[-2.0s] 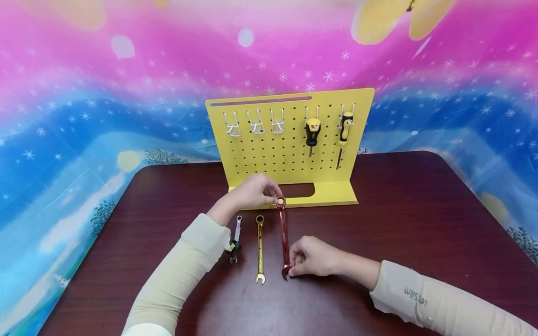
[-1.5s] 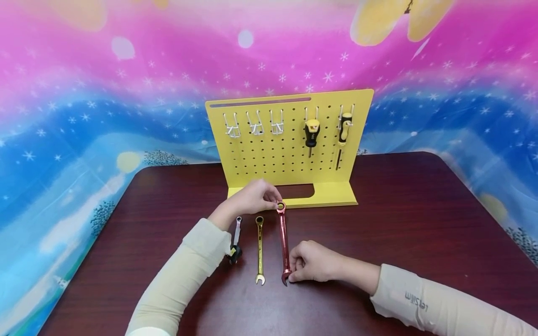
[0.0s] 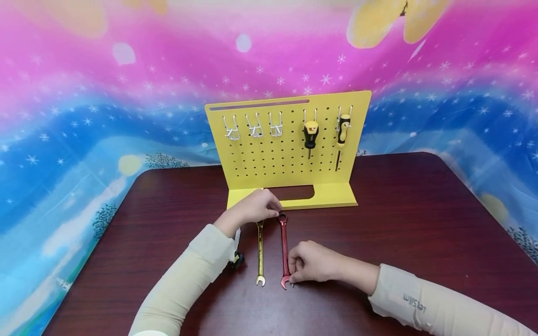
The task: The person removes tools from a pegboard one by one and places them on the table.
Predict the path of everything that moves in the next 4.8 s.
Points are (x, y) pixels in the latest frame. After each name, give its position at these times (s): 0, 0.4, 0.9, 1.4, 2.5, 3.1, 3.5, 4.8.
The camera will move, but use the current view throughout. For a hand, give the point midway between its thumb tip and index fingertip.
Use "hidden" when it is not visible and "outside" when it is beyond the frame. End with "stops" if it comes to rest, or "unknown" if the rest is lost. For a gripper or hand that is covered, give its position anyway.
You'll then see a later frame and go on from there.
left hand: (283, 212) (280, 200) (282, 172) (295, 137) (315, 119) (317, 123) (317, 126) (322, 128)
right hand: (297, 281) (305, 259) (316, 219) (320, 183) (310, 160) (309, 159) (310, 161) (315, 167)

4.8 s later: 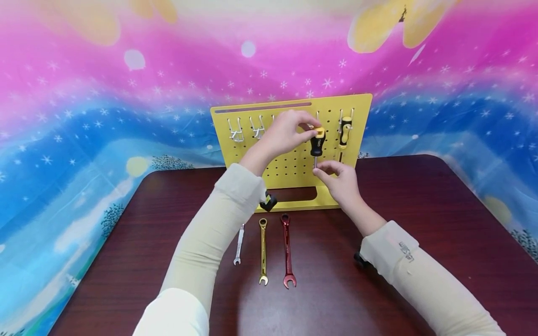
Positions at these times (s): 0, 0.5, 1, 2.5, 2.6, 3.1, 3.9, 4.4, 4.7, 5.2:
stubby black and yellow screwdriver: (317, 147) (317, 151) (318, 161) (311, 200) (310, 201) (310, 211) (309, 224) (309, 228) stops
left hand: (324, 130) (322, 133) (325, 142) (314, 182) (314, 185) (312, 197) (309, 213) (308, 216) stops
right hand: (317, 169) (318, 174) (318, 185) (314, 227) (314, 230) (317, 240) (317, 252) stops

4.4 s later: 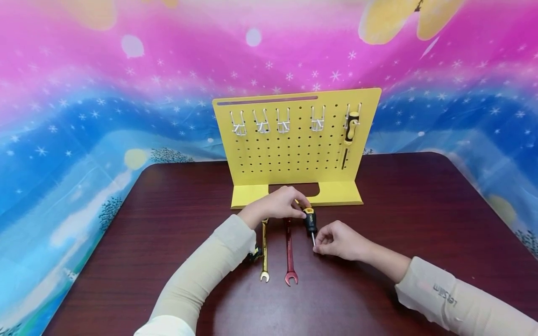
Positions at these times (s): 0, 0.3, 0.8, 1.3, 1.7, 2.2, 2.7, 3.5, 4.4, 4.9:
left hand: (311, 214) (311, 216) (311, 216) (310, 218) (308, 207) (315, 169) (334, 129) (354, 115) (359, 117) (360, 119)
right hand: (320, 252) (320, 254) (320, 254) (321, 253) (335, 235) (358, 206) (358, 185) (343, 170) stops

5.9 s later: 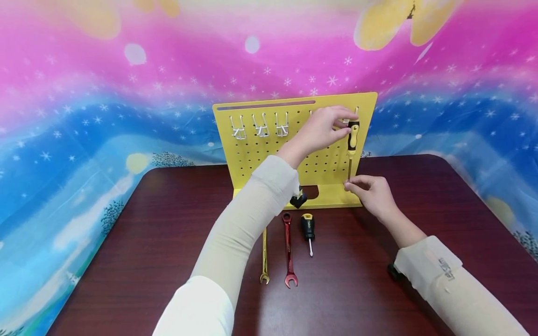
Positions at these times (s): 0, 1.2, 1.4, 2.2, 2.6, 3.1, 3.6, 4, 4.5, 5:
long yellow and black screwdriver: (351, 150) (351, 158) (350, 161) (348, 187) (344, 201) (338, 217) (337, 229) (338, 234) (339, 239) (340, 242)
left hand: (359, 123) (358, 127) (357, 130) (351, 156) (346, 170) (339, 188) (335, 202) (334, 208) (336, 213) (337, 215)
right hand: (349, 184) (349, 196) (349, 200) (350, 230) (350, 244) (347, 259) (349, 272) (353, 277) (354, 281) (355, 282)

